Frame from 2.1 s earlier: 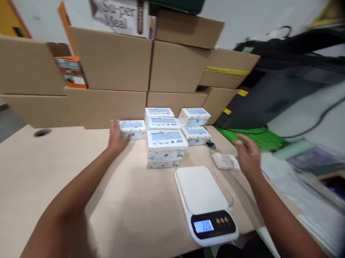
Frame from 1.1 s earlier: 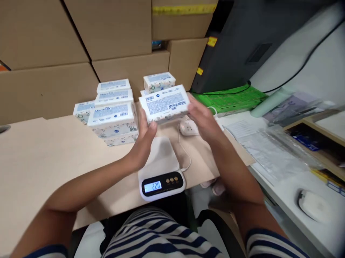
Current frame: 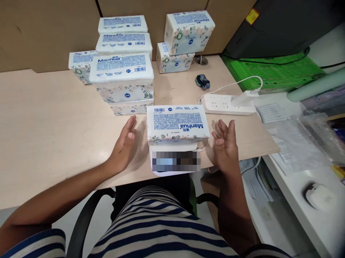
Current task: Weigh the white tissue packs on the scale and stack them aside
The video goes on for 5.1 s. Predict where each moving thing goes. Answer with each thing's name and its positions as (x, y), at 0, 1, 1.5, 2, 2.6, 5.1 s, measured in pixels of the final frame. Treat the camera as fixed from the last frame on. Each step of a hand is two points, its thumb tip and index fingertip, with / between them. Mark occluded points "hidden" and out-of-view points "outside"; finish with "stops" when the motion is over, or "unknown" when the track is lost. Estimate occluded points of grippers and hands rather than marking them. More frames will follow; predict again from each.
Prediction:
white floral tissue pack: (177, 124) (177, 124) (177, 124) (170, 135) outside (71, 40)
white floral tissue pack: (189, 32) (189, 32) (189, 32) (189, 32) (189, 32) (175, 117)
right hand: (214, 141)/(232, 117) (221, 138)/(234, 117) (232, 140)/(251, 120) (186, 154)/(196, 120) (31, 44)/(19, 0) (215, 135)/(196, 110)

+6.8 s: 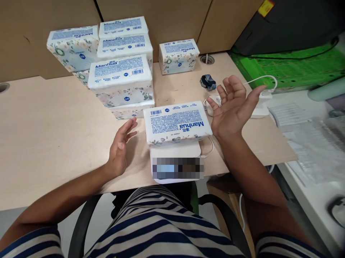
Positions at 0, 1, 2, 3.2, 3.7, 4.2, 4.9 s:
white floral tissue pack: (177, 123) (177, 123) outside (82, 95) stops
white floral tissue pack: (179, 57) (179, 57) hidden (166, 59) (167, 70) (184, 58) (173, 94)
right hand: (264, 88)/(228, 72) (265, 91)/(246, 60) unknown

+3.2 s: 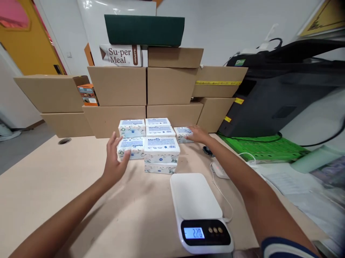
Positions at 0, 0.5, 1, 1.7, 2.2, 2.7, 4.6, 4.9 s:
white floral tissue pack: (184, 134) (184, 140) (197, 136) (204, 159) (200, 185) (205, 182) (131, 153) (122, 137)
left hand: (130, 153)/(124, 138) (119, 208)/(123, 200) (201, 169)/(194, 155) (210, 157)/(193, 141) unknown
right hand: (186, 136)/(187, 128) (181, 148)/(180, 134) (192, 148)/(191, 123) (205, 186)/(195, 142) (227, 211)/(212, 165) (248, 180)/(237, 157) (150, 178)/(149, 121) (118, 126)/(128, 119)

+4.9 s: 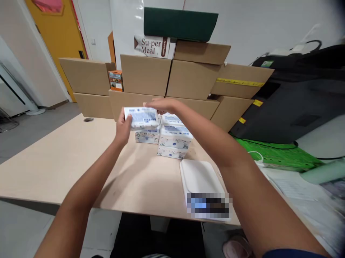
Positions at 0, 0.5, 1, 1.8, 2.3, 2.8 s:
white floral tissue pack: (142, 118) (145, 123) (146, 121) (154, 120) stops
white floral tissue pack: (175, 137) (175, 137) (175, 137) (175, 137) (177, 130) (208, 167)
left hand: (133, 109)/(127, 105) (142, 117)/(139, 114) (138, 108)/(135, 106) (153, 148)/(151, 141) (177, 136)/(163, 122) (181, 171)/(176, 153)
right hand: (141, 108)/(148, 104) (153, 128)/(148, 115) (150, 121)/(148, 107) (236, 150)/(246, 142) (187, 140)/(188, 124) (244, 182)/(239, 164)

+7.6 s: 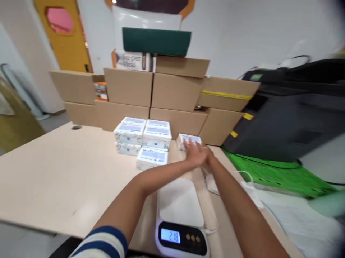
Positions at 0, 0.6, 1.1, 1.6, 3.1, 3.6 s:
white floral tissue pack: (152, 158) (152, 158) (152, 158) (178, 182) (184, 185) (184, 185)
left hand: (205, 149)/(188, 136) (137, 158)/(133, 151) (141, 162)/(142, 147) (148, 180)/(160, 168) unknown

